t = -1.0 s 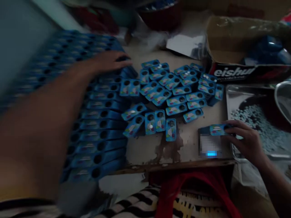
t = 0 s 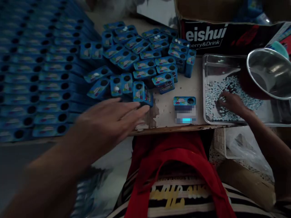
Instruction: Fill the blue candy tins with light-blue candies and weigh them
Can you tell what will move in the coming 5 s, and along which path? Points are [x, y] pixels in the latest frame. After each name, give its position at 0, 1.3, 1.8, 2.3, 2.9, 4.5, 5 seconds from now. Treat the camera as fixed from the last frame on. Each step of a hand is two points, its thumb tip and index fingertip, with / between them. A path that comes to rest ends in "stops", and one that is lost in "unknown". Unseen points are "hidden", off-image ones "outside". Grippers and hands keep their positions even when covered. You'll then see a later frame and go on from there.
blue candy tin: [185, 102] [184, 102] [184, 103] [184, 102] [184, 102] [131, 3] [74, 6]
right hand: [219, 101]/[219, 99] [216, 92]/[216, 92] [222, 94]/[221, 95] [224, 96]/[223, 97] [212, 96]/[213, 96] [217, 96]/[215, 97] [219, 96]/[217, 95]

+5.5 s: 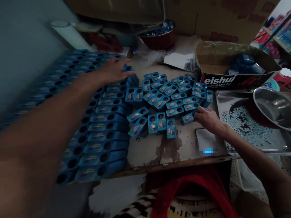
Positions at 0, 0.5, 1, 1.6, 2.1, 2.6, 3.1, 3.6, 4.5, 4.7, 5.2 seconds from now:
blue candy tin: [190, 117] [214, 136] [215, 137] [215, 137] [211, 134] [230, 127] [225, 126] [229, 129] [213, 139] stops
left hand: [138, 76]/[132, 67] [141, 147]/[141, 119] [180, 150]/[187, 136] [202, 143]/[204, 132] [213, 138]/[207, 130] [221, 123]/[230, 122] [221, 125]/[221, 121] [220, 127]/[228, 124] [216, 145]/[206, 131] [211, 144]/[202, 130] [206, 143]/[202, 133]
right hand: [195, 119]/[196, 119] [222, 138]/[220, 129] [228, 135]/[229, 126] [240, 127]/[242, 127] [234, 128]/[234, 125] [237, 118]/[232, 122] [242, 119]/[230, 122] [240, 121]/[232, 126] [233, 128]/[233, 127] [235, 132]/[235, 128] [235, 129]/[234, 127]

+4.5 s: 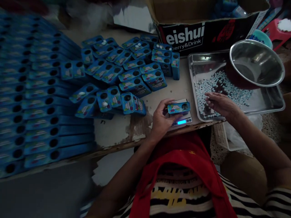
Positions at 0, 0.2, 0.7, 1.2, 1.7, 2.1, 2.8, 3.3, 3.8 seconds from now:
left hand: [183, 114]/[173, 101] [175, 113]/[163, 99] [157, 110]/[149, 99] [163, 109]/[156, 98] [171, 114]/[163, 98] [168, 113]/[160, 98] [177, 113]/[178, 97] [176, 114]/[178, 96] [169, 116]/[168, 98]
right hand: [205, 95]/[206, 94] [208, 99]/[208, 94] [203, 94]/[203, 92] [203, 96]/[205, 94] [184, 106]/[180, 107] [195, 102]/[183, 103] [216, 101]/[216, 97] [206, 103]/[204, 92] [208, 97]/[207, 96]

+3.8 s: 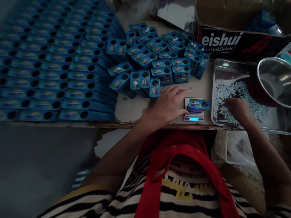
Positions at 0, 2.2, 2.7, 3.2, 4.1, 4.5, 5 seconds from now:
blue candy tin: [181, 73] [196, 103] stops
right hand: [224, 103]/[222, 103] [205, 107]/[204, 103] [214, 103]/[215, 96] [243, 90]/[242, 98] [201, 99]/[201, 103] [204, 97]/[207, 97] [217, 89]/[219, 91]

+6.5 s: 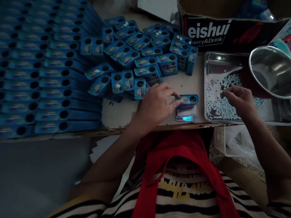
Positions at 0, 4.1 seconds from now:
left hand: [183, 100]/[179, 98] [171, 100]/[173, 80]
right hand: [221, 92]/[223, 97] [229, 95]/[231, 96]

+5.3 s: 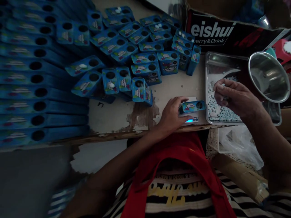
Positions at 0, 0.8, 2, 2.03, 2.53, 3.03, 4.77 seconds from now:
blue candy tin: [192, 108] [216, 93] [193, 107] [193, 107] [193, 107] [193, 107] outside
left hand: [191, 116]/[188, 101] [209, 90]/[214, 87] [172, 112]/[164, 89] [172, 112]/[164, 89] [175, 113]/[172, 92] [187, 112]/[187, 94] outside
right hand: [216, 85]/[216, 91] [219, 92]/[218, 95] [220, 92]/[223, 97] [220, 92]/[222, 97] [206, 101]/[208, 99] [201, 101]/[198, 103] [179, 59]/[178, 56]

